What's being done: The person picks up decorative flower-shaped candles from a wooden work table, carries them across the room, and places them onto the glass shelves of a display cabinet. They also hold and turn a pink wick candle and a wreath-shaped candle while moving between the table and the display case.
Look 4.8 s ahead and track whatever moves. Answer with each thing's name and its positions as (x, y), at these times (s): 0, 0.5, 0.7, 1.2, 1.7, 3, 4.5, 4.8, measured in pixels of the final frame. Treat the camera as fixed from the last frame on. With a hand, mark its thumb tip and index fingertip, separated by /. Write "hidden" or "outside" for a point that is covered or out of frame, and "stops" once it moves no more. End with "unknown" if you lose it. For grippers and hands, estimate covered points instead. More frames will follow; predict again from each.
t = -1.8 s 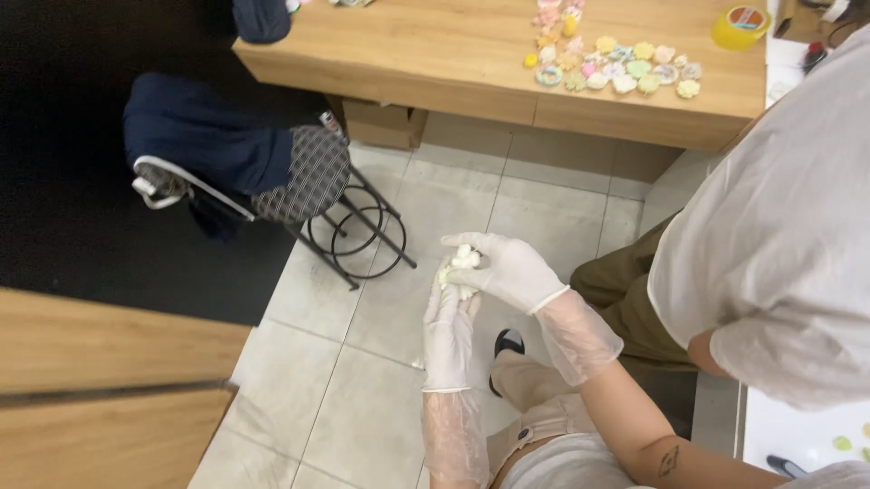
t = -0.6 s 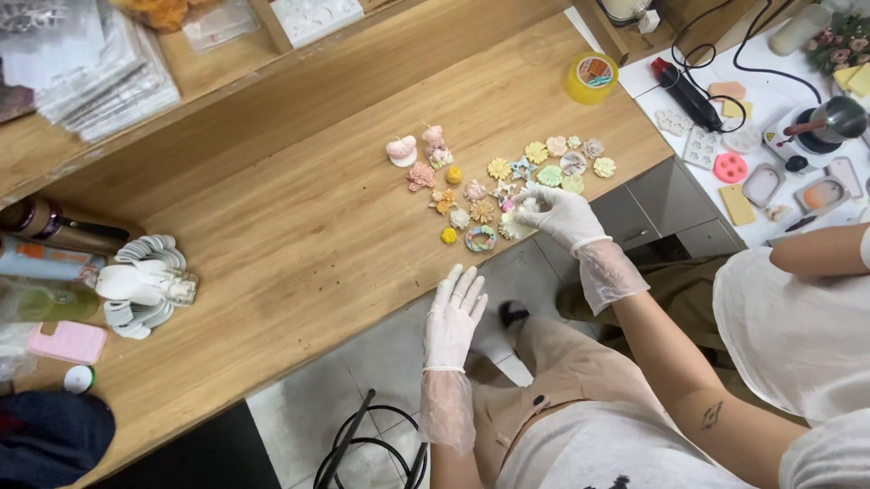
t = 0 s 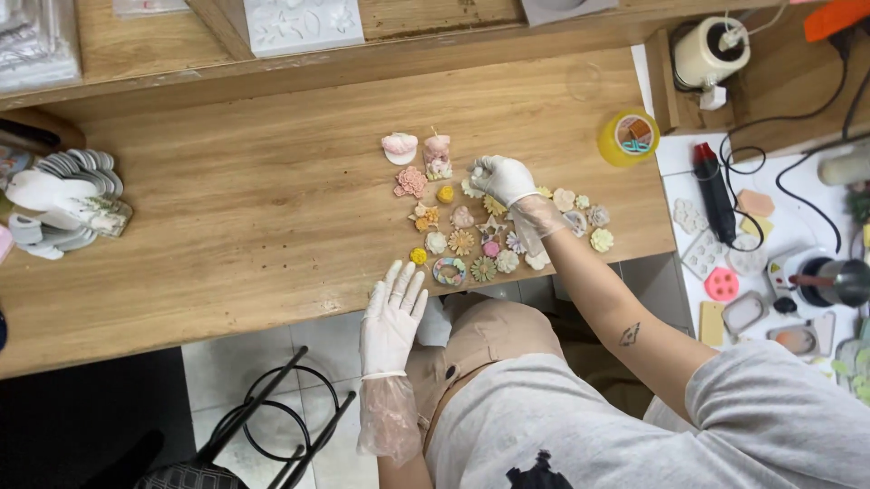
left hand: (377, 284)/(398, 262) (373, 305)/(389, 279) (367, 321)/(381, 293) outside outside outside outside outside
right hand: (471, 183)/(472, 168) (465, 191)/(463, 179) (464, 186)/(466, 163) (415, 202)/(417, 195) outside outside outside outside

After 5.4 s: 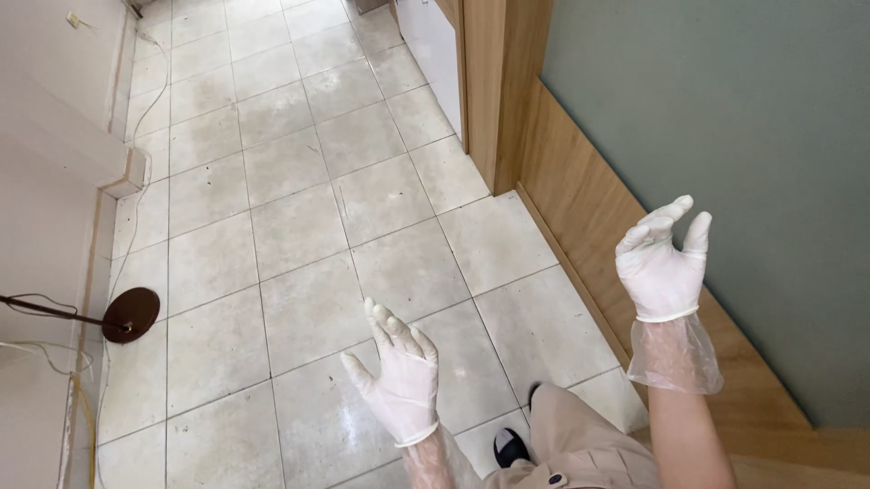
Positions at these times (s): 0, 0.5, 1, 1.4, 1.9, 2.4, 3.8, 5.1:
left hand: (340, 356)/(365, 304) (286, 165)/(303, 133) (289, 112)/(303, 96) outside outside outside outside outside
right hand: (706, 215)/(687, 209) (499, 25)/(485, 16) outside outside outside outside outside outside

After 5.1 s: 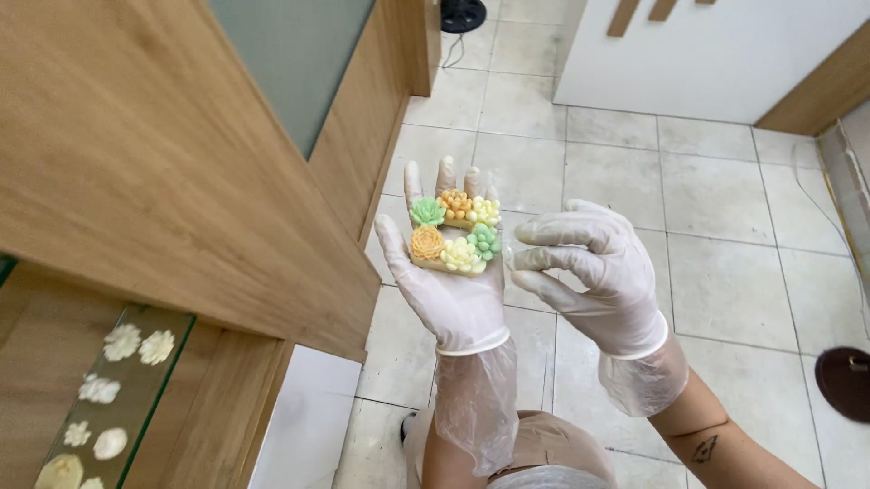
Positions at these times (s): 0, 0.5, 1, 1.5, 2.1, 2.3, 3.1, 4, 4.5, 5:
green, orange and cream succulent wreath candle: (455, 232) (580, 107) outside outside outside outside outside outside outside outside
left hand: (377, 221)/(406, 166) (516, 91)/(550, 53) outside outside outside outside outside outside outside outside
right hand: (508, 279)/(526, 265) (590, 177)/(605, 140) (594, 19)/(607, 0) (721, 4)/(736, 0) outside outside outside outside outside outside

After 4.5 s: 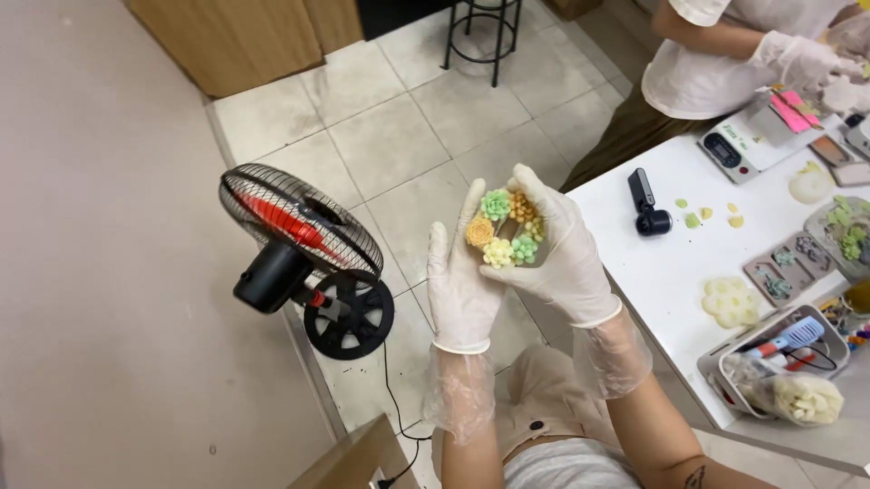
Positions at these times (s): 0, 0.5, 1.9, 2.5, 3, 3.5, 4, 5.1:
green, orange and cream succulent wreath candle: (506, 228) (490, 72) outside outside outside outside outside outside
left hand: (431, 224)/(477, 183) (444, 57)/(489, 46) outside outside outside outside outside outside
right hand: (483, 273)/(516, 170) (478, 97)/(504, 18) outside outside outside outside outside outside

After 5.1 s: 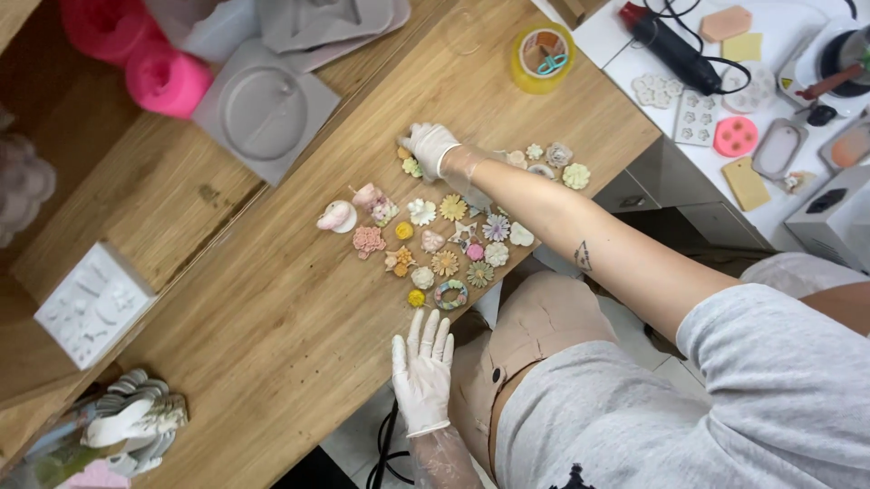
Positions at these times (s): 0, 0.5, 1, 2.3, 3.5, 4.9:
green, orange and cream succulent wreath candle: (415, 159) (398, 175) (400, 167) (400, 167) hidden hidden
left hand: (394, 339)/(418, 313) (382, 361)/(402, 332) (359, 321)/(388, 298) outside outside outside
right hand: (430, 182)/(399, 141) (416, 197)/(374, 155) (458, 156)/(448, 112) (402, 282)/(372, 286) outside outside

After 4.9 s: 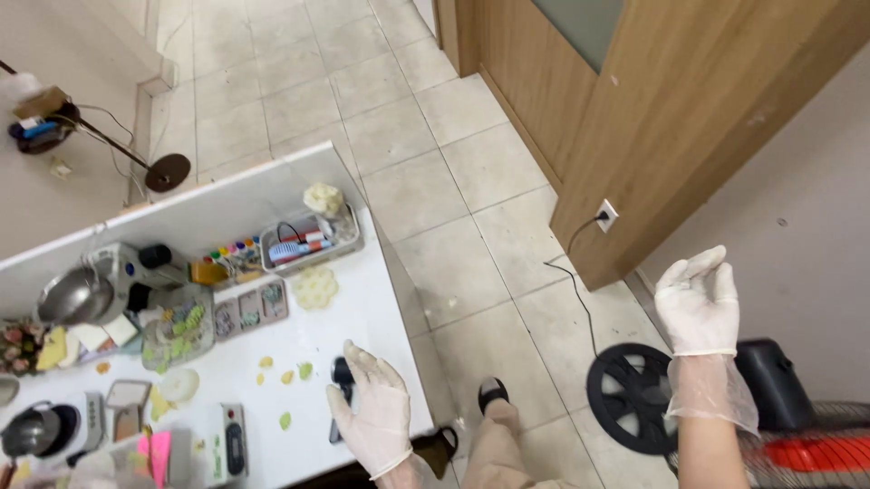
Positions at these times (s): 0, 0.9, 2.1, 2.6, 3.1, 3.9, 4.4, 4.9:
left hand: (331, 399)/(357, 358) (356, 83)/(372, 67) outside outside outside outside outside outside
right hand: (729, 264)/(725, 257) outside outside outside outside outside outside outside

